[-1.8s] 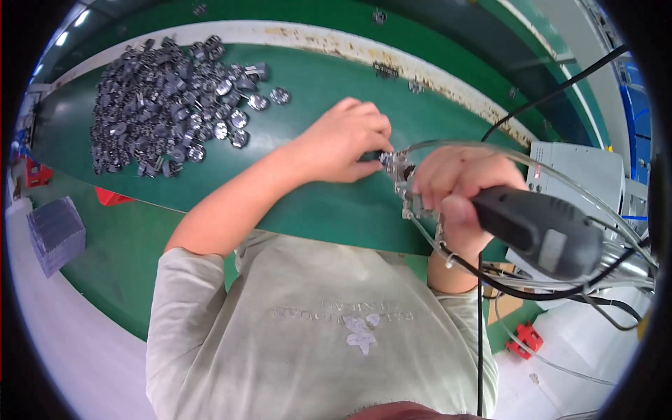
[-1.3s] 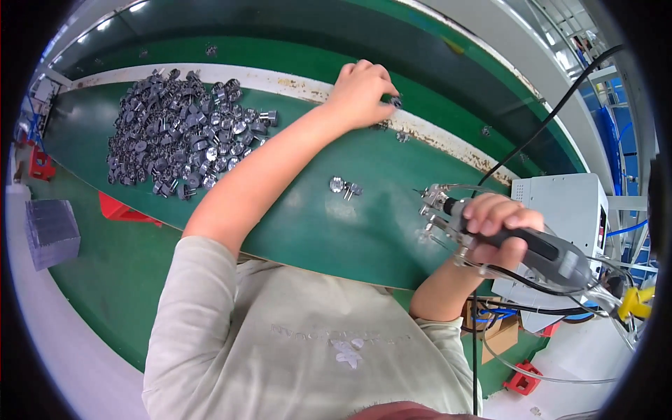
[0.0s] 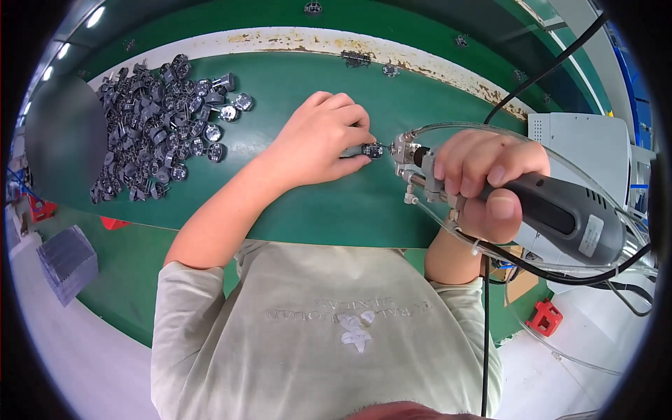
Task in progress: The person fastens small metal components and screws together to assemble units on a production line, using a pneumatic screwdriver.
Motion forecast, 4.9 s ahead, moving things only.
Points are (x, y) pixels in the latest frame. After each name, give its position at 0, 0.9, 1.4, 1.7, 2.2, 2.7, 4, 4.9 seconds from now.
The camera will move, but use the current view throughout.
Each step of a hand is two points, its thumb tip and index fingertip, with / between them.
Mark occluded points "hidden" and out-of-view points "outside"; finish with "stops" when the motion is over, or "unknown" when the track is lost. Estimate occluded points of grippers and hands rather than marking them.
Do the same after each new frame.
grey pneumatic screwdriver: (541, 208) (549, 247) (530, 231) (516, 220) (572, 252) (543, 215) (524, 204) (539, 245)
round dark plug insert: (373, 151) (365, 154) (361, 151) (356, 148) (374, 145) hidden hidden hidden
round dark plug insert: (461, 41) (461, 41) (461, 41) (461, 41) (461, 41) (374, 8) (373, 148) (365, 151)
left hand: (361, 158)/(367, 143) (361, 156)/(370, 140) (360, 158)/(369, 143) (361, 156)/(369, 141) (361, 144)/(367, 130) (368, 21)/outside (368, 159)/(374, 142) (375, 157)/(372, 149)
right hand: (500, 211)/(499, 174) (516, 261)/(533, 215) unknown

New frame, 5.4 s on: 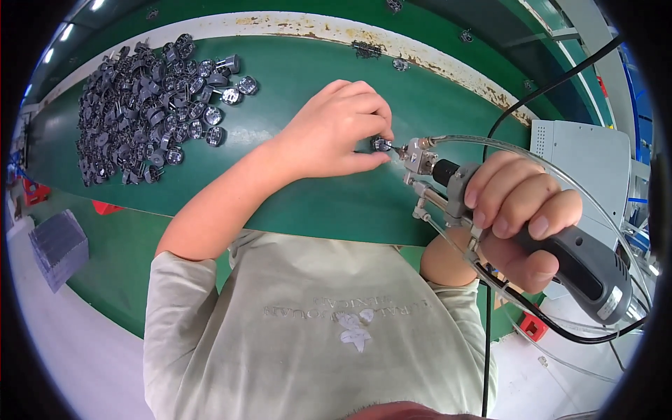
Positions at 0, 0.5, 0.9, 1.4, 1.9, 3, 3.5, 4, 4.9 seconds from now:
grey pneumatic screwdriver: (546, 247) (543, 250) (541, 248) (542, 217) (535, 212) (539, 224) (530, 215) (526, 212) (564, 208)
round dark plug insert: (380, 144) (375, 144) (369, 142) (378, 145) (378, 145) (379, 147) (377, 144) (376, 142) outside
left hand: (377, 155)/(381, 140) (378, 149)/(376, 140) (380, 152)/(376, 144) (370, 154)/(376, 133) (368, 154)/(374, 138) (363, 153)/(375, 137) (365, 152)/(375, 137) (366, 151)/(376, 137) outside
right hand: (528, 293)/(544, 230) (536, 291)/(534, 232) (540, 302)/(537, 237) (522, 245)/(526, 195) (496, 230)/(512, 186) (509, 245)/(508, 202) (499, 235)/(498, 192) (483, 224)/(486, 190) (530, 218)/(531, 169)

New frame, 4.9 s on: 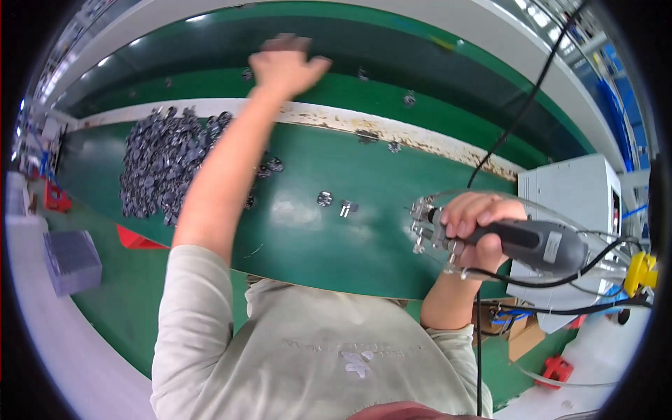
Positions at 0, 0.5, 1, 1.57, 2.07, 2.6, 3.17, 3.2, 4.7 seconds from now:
grey pneumatic screwdriver: (514, 237) (518, 237) (513, 238) (508, 235) (492, 233) (486, 225) (490, 246) (489, 245) (508, 244)
round dark plug insert: (410, 100) (410, 100) (382, 96) (380, 208) (380, 210) (381, 211) (381, 212) (381, 212) (330, 85)
round dark plug insert: hidden (474, 129) (474, 129) (474, 129) (474, 129) (474, 129) (474, 129) (474, 129) (403, 97)
left hand: (321, 66)/(301, 44) (335, 93)/(330, 90) (383, 103)/(383, 85) (372, 219)/(383, 199) (374, 220)/(378, 205) (374, 220)/(378, 206) (371, 219)/(379, 206) (372, 219)/(379, 207) (404, 108)/(402, 92)
right hand: (480, 249)/(485, 215) (468, 245)/(487, 215) (481, 254)/(487, 217) (483, 244)/(481, 222) (467, 240)/(467, 220) (411, 209)/(428, 210) (467, 257)/(466, 234) (466, 256)/(465, 234) (474, 253)/(484, 226)

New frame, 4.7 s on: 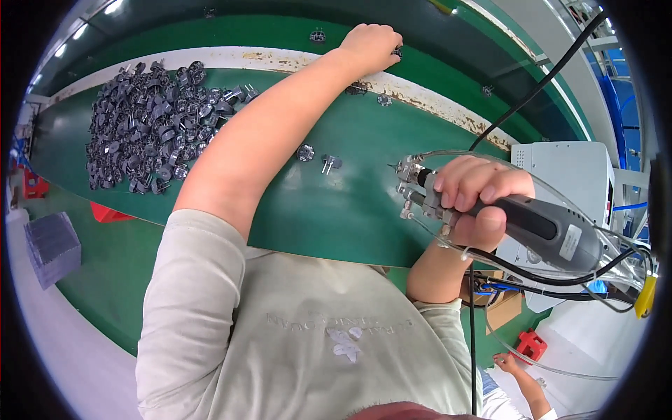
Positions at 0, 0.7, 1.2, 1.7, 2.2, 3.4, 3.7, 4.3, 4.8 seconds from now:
grey pneumatic screwdriver: (520, 218) (508, 209) (506, 201) (506, 210) (499, 206) (495, 215) (489, 230) (529, 226) (530, 221)
round dark plug insert: (397, 51) (370, 161) (369, 158) (363, 161) (359, 161) (363, 166) (364, 168) (326, 37) (111, 46)
round dark plug insert: (487, 90) (487, 90) (487, 90) (487, 90) (487, 90) (487, 90) (487, 90) (487, 90) (391, 109)
left hand: (397, 63)/(397, 47) (359, 182)/(365, 165) (361, 180)/(366, 164) (361, 181)/(366, 165) (360, 181)/(365, 165) (358, 178)/(367, 165) (358, 177)/(365, 164) (327, 44)/(325, 27) (382, 120)/(390, 101)
right hand: (483, 225)/(492, 194) (455, 208)/(472, 188) (458, 199)/(469, 182) (471, 210)/(468, 187) (468, 210)/(464, 186) (456, 220)/(468, 196) (414, 219)/(440, 199) (493, 239)/(498, 199) (499, 222)/(500, 196)

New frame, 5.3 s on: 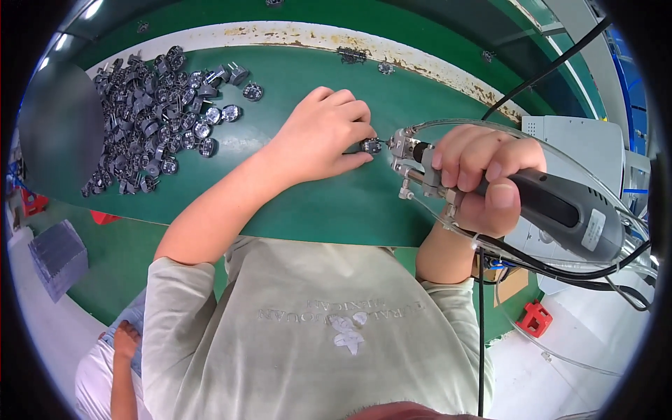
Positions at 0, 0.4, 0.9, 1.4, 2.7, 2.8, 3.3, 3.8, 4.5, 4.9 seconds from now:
grey pneumatic screwdriver: (536, 199) (535, 204) (551, 216) (557, 214) (537, 201) (536, 190) (547, 209) (549, 215) (533, 199) (531, 203)
round dark plug insert: (371, 146) (370, 143) (373, 139) (389, 130) hidden hidden hidden hidden hidden hidden
round dark plug insert: (487, 56) (487, 56) (487, 56) (487, 56) (487, 56) (487, 56) (396, 12) (369, 144) stops
right hand: (495, 195)/(495, 171) (492, 205)/(496, 174) (526, 244)/(529, 191) (526, 230)/(528, 184) (472, 183)/(494, 167) (471, 174)/(495, 159) (508, 198)/(500, 168) (519, 228)/(518, 187) (504, 214)/(494, 173) (497, 218)/(491, 178)

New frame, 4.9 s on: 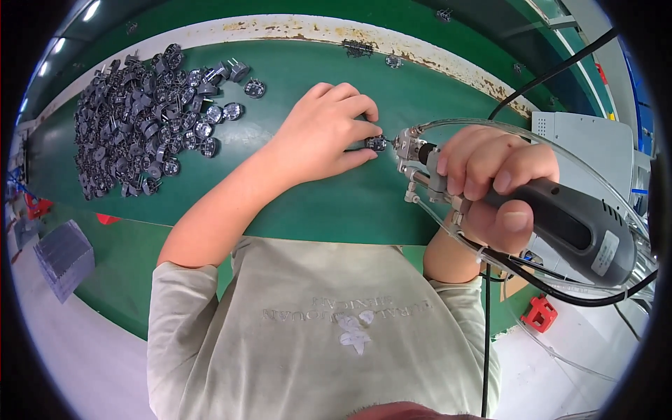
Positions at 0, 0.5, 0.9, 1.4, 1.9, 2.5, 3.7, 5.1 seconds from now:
grey pneumatic screwdriver: (546, 213) (542, 195) (568, 259) (544, 220) (537, 223) (545, 218) (557, 209) (567, 259)
round dark plug insert: (376, 143) (378, 144) (374, 146) (377, 143) (375, 144) (366, 151) outside outside
round dark plug insert: (444, 15) (444, 15) (444, 15) (444, 15) (444, 15) (444, 15) (391, 140) (385, 146)
right hand: (510, 229)/(506, 184) (468, 167)/(473, 155) (525, 286)/(541, 220) (505, 237)/(503, 191) (488, 244)/(491, 195) (504, 243)/(499, 185) (530, 224)/(516, 181) (528, 295)/(543, 224)

